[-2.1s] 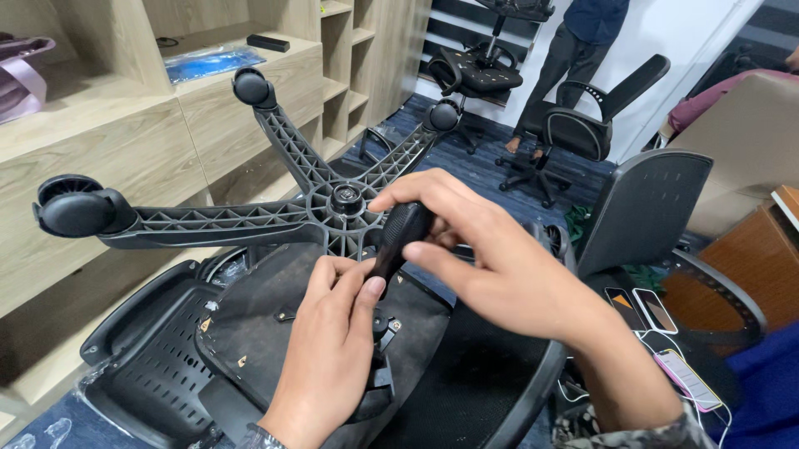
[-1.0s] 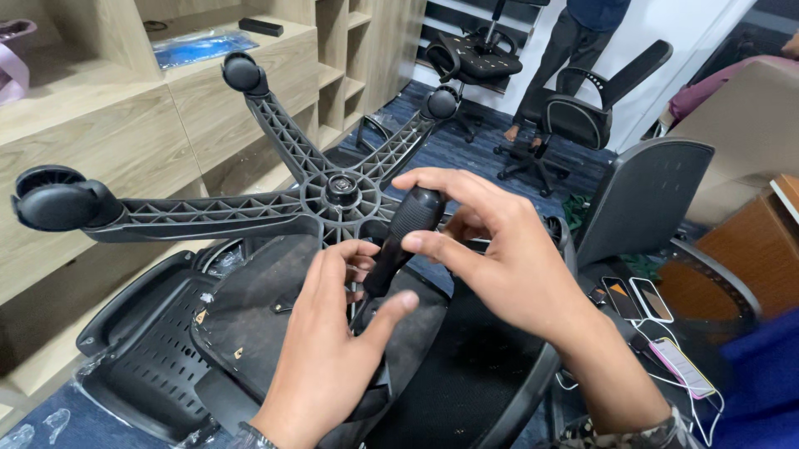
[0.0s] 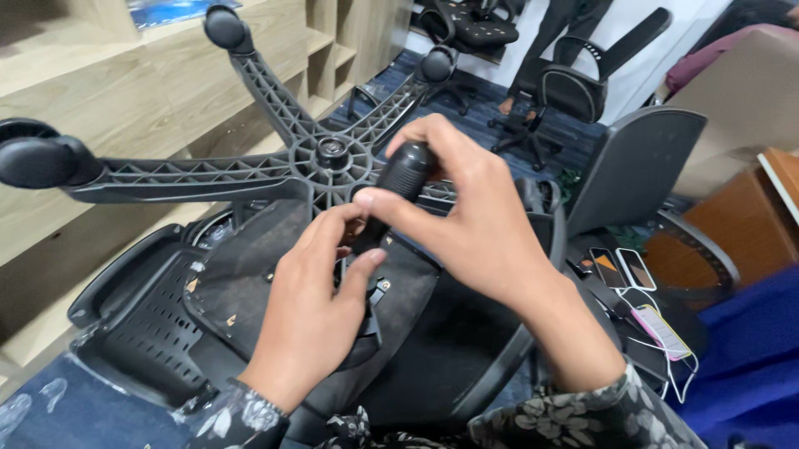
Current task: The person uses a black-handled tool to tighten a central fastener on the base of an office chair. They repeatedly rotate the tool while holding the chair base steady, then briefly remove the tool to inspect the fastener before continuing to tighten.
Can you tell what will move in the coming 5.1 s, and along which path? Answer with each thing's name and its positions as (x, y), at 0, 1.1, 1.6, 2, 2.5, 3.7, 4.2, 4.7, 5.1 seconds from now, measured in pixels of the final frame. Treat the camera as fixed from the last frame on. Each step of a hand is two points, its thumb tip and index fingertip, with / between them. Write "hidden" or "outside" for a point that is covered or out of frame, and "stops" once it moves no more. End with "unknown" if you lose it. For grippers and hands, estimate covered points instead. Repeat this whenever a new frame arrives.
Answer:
black-handled screwdriver: (385, 210) (423, 207) (433, 235) (427, 237) (399, 223) (411, 234) (414, 237) (413, 237) (417, 243)
black caster wheel: hidden (371, 328) (402, 335) (392, 331) (369, 311) (352, 313) (357, 307) (355, 312) (357, 315)
left hand: (374, 253)/(363, 212) (397, 237)/(399, 194) (414, 283)/(396, 261) (397, 278)/(401, 247) (385, 269)/(381, 261) (352, 267)/(353, 261) (369, 264)/(369, 268) (365, 271)/(361, 280) (364, 273)/(363, 281)
right hand: (372, 201)/(395, 149) (448, 203)/(476, 125) (425, 227)/(455, 191) (413, 278)/(398, 242) (400, 261)/(381, 228) (400, 282)/(376, 255) (385, 288)/(380, 243) (410, 281)/(392, 254) (414, 293)/(385, 248)

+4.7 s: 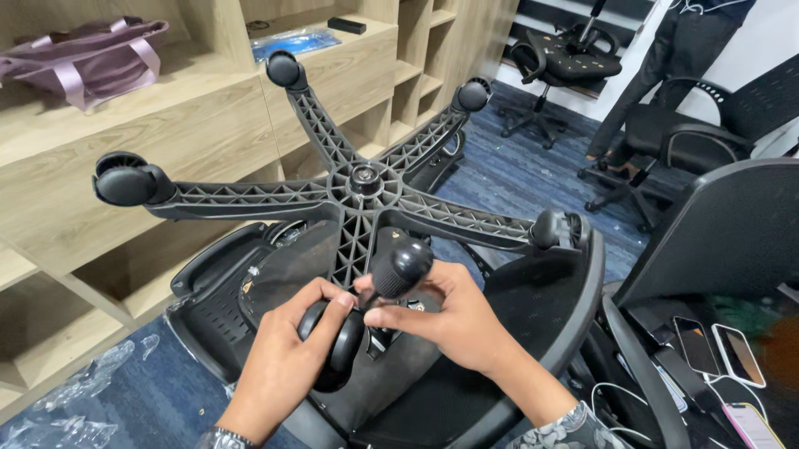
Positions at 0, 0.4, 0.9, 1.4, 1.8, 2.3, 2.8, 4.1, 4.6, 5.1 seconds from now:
black-handled screwdriver: (388, 278) (386, 285) (390, 289) (391, 285) (392, 289) (392, 284) (391, 281) (357, 246) (379, 240) (388, 241)
black caster wheel: (333, 337) (334, 340) (330, 347) (332, 343) (334, 345) (330, 340) (332, 347) (327, 351) (318, 354) (304, 346)
left hand: (348, 301)/(348, 308) (346, 303)/(348, 310) (346, 304)/(348, 304) (343, 302)/(346, 303) (343, 304)/(349, 306) (343, 302)/(349, 308) (344, 309)/(351, 310) (335, 311)/(349, 302) (317, 312)/(329, 307) (326, 352)/(300, 310)
right hand: (376, 319)/(366, 290) (371, 331)/(356, 284) (358, 328)/(364, 289) (375, 322)/(364, 295) (371, 334)/(361, 287) (351, 329)/(372, 292) (352, 322)/(363, 291) (350, 287)/(345, 255) (368, 283)/(363, 239) (374, 281)/(371, 253)

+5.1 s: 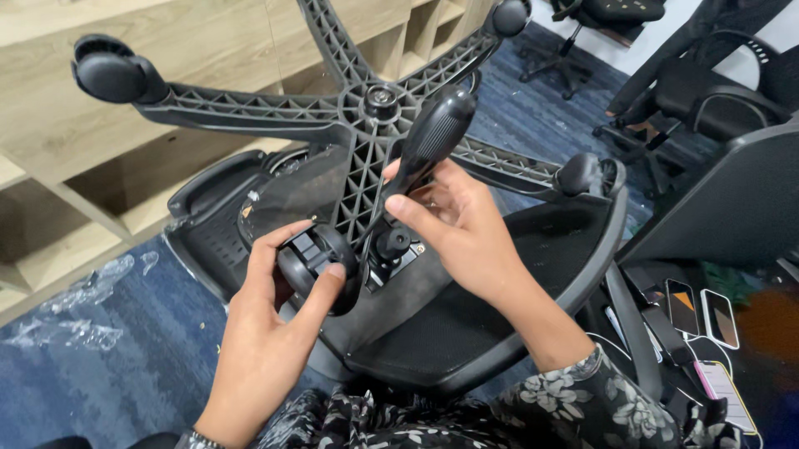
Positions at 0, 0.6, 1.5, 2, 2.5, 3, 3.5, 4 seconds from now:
black-handled screwdriver: (413, 165) (421, 61) (348, 75) (319, 80) (272, 101) (248, 193) (344, 164) (370, 106)
black caster wheel: (317, 264) (335, 267) (350, 250) (350, 250) (350, 250) (350, 250) (354, 276) (354, 259)
left hand: (338, 274)/(311, 229) (348, 292)/(330, 215) (351, 203)/(373, 189) (348, 204)/(373, 199) (313, 224)/(326, 213) (293, 286)/(322, 270) (370, 277)/(375, 244) (362, 224)/(364, 212)
right hand: (394, 206)/(392, 176) (441, 39)/(419, 39) (351, 131)/(324, 56) (316, 118)/(307, 45) (254, 142)/(266, 45) (253, 228)/(230, 151) (397, 155)/(326, 130) (354, 107)/(365, 29)

